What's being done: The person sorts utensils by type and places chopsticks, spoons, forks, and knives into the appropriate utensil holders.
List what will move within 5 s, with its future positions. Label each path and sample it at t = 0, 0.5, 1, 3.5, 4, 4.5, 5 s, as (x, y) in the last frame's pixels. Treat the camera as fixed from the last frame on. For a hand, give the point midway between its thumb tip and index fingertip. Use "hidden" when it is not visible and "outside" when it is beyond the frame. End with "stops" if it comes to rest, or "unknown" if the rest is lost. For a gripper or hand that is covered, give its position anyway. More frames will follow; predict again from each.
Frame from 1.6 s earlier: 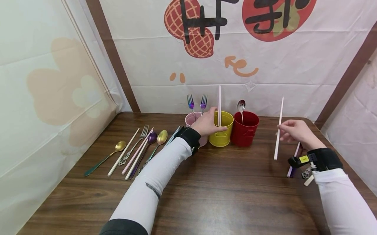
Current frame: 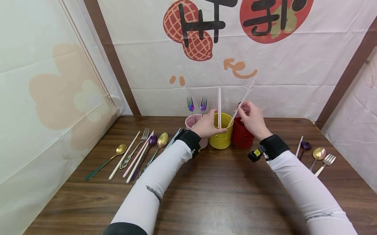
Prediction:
pale pink chopstick: (242, 102) (233, 107) (219, 108) hidden hidden hidden hidden
lavender chopstick: (299, 148) (299, 148) (299, 148) (293, 153) (292, 133) (289, 97) (277, 82)
right hand: (230, 108) (222, 118) (224, 117) (285, 156) (282, 136) (273, 105) (255, 91)

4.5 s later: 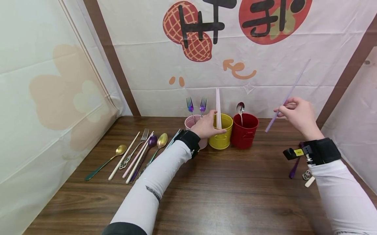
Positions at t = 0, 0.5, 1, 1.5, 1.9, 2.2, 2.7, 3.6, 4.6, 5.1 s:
lavender chopstick: (287, 97) (275, 82) (255, 93) (236, 105) (231, 109) (230, 108) (218, 109) hidden hidden hidden
left hand: (213, 121) (214, 120) (214, 121) (214, 121) (214, 121) (214, 121) (214, 121) (215, 114) (234, 122) (234, 123)
right hand: (272, 106) (254, 91) (238, 101) (224, 118) (222, 120) (222, 120) (224, 120) (267, 119) (293, 159) unknown

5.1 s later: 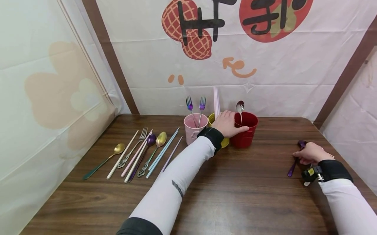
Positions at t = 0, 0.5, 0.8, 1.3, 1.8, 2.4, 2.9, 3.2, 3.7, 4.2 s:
dark purple spoon: (298, 157) (297, 158) (298, 147) (291, 116) (284, 89) (260, 101) (252, 109) (249, 109) (243, 106) (243, 106)

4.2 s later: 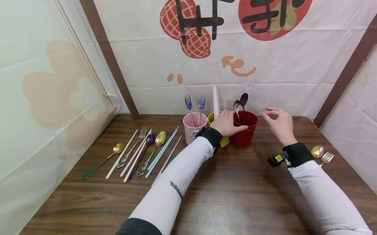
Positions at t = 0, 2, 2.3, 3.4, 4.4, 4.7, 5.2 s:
ornate iridescent spoon: hidden hidden hidden (286, 95) (260, 107) (256, 110) (253, 115)

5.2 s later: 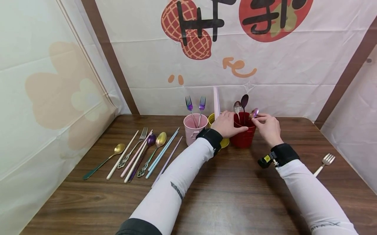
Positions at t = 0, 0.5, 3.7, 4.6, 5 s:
white-handled fork: (322, 166) (322, 166) (310, 148) (263, 99) (248, 81)
left hand: (233, 123) (233, 123) (186, 124) stops
right hand: (246, 119) (246, 118) (298, 150) (252, 103) (232, 89)

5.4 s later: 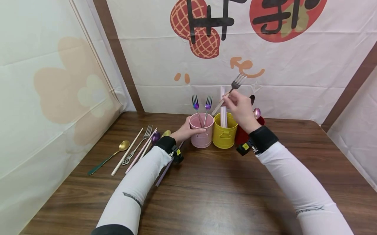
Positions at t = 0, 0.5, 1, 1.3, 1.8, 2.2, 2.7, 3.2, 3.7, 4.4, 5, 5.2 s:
white-handled fork: (228, 94) (213, 110) (209, 116) stops
lavender chopstick: (166, 168) (166, 168) (166, 168) (166, 168) (166, 168) (166, 168) (166, 168) (178, 162) (180, 138) (189, 94) (214, 89) (216, 94)
left hand: (192, 123) (192, 123) (192, 123) (192, 123) (185, 121) (174, 130) (167, 157) (167, 157) (164, 133) (178, 98) (203, 91) (206, 96)
right hand: (216, 99) (203, 117) (202, 118) (203, 118) (223, 117) stops

